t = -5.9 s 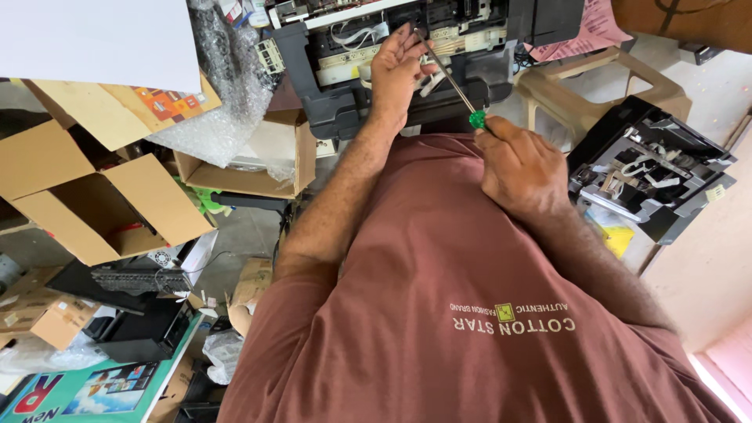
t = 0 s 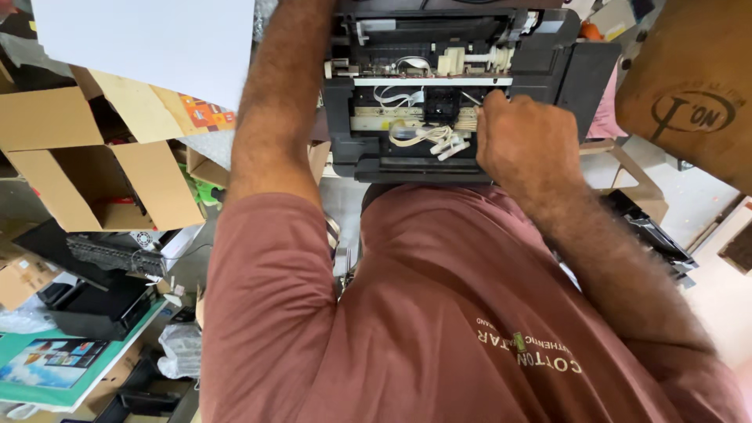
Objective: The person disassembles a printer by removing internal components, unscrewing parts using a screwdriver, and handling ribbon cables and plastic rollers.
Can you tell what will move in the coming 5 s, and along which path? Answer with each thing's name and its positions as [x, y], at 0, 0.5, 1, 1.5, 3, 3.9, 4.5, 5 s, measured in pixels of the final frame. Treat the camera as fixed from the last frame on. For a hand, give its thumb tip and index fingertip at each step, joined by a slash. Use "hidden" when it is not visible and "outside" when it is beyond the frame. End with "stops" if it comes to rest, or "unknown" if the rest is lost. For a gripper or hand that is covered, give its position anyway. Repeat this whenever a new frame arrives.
long screwdriver with green handle: [479, 103] [490, 98] [517, 173] [490, 249] [509, 237] [529, 207] [585, 207] [578, 234]
right hand: [478, 112]/[498, 118] [495, 112]/[516, 117] [551, 186]/[552, 178] [534, 264]/[529, 252] [545, 257]/[546, 247] [561, 232]/[562, 225] [615, 236]/[619, 228] [611, 265]/[617, 259]

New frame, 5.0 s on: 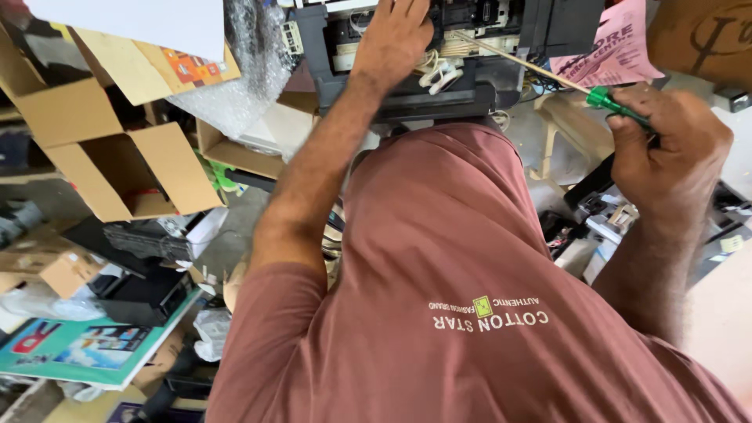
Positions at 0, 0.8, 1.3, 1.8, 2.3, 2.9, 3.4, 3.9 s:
long screwdriver with green handle: [576, 87] outside hidden hidden hidden hidden hidden hidden
left hand: [419, 37]/[420, 27] [323, 118]/[296, 96] [329, 288]/[316, 289] [408, 294]/[405, 295] [377, 278]/[372, 280] [328, 240]/[323, 238] [321, 225]/[316, 220] [393, 110]/[400, 98]
right hand: [618, 116]/[623, 104] outside unknown

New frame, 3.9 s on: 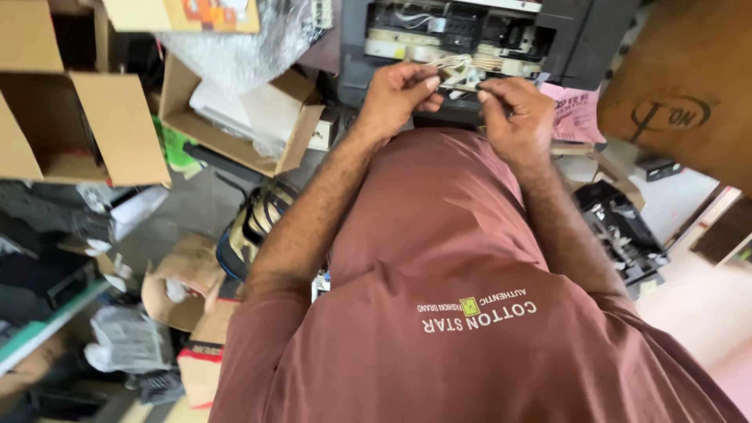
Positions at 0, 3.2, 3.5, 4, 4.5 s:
metal tweezers: hidden outside outside [460, 69] [458, 68]
left hand: [433, 78]/[439, 69] [383, 81]/[386, 87] [415, 55]/[418, 63] [427, 64]/[430, 77] [430, 66]/[431, 77]
right hand: [485, 91]/[484, 84] outside [496, 45]/[488, 31] [469, 80]/[471, 65] [467, 82]/[465, 68]

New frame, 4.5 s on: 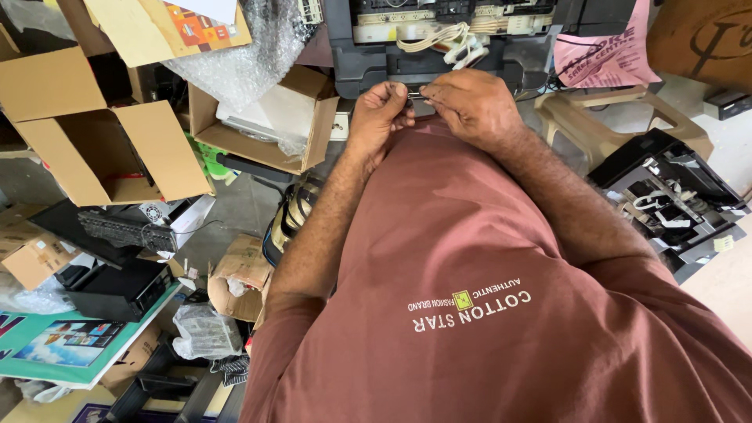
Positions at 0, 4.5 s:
left hand: [401, 86]/[405, 95] [343, 146]/[333, 138]
right hand: [432, 105]/[426, 92] outside

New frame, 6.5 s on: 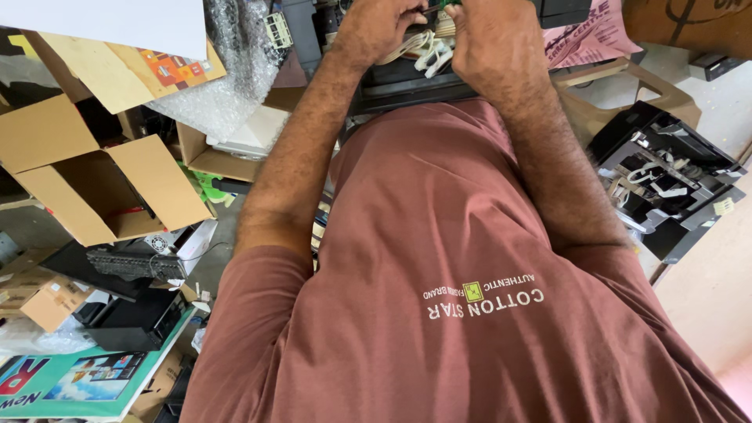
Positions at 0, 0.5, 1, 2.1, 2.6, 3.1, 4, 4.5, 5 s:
long screwdriver with green handle: [447, 4] [443, 7] [439, 8] [419, 23] [416, 17] hidden hidden hidden hidden
left hand: [423, 17]/[422, 5] [425, 20]/[424, 7] [421, 17]/[421, 5] [409, 22]/[421, 13] [422, 26]/[422, 12] [408, 29]/[404, 16] [304, 219]/[301, 217] [300, 215]/[296, 212] [334, 213]/[329, 212]
right hand: [460, 14]/[463, 3] [454, 20]/[456, 10] [457, 18]/[453, 2] [426, 35]/[431, 9] [437, 28]/[421, 16] [412, 16]/[441, 8] [406, 42]/[388, 31] [398, 49]/[392, 32] outside

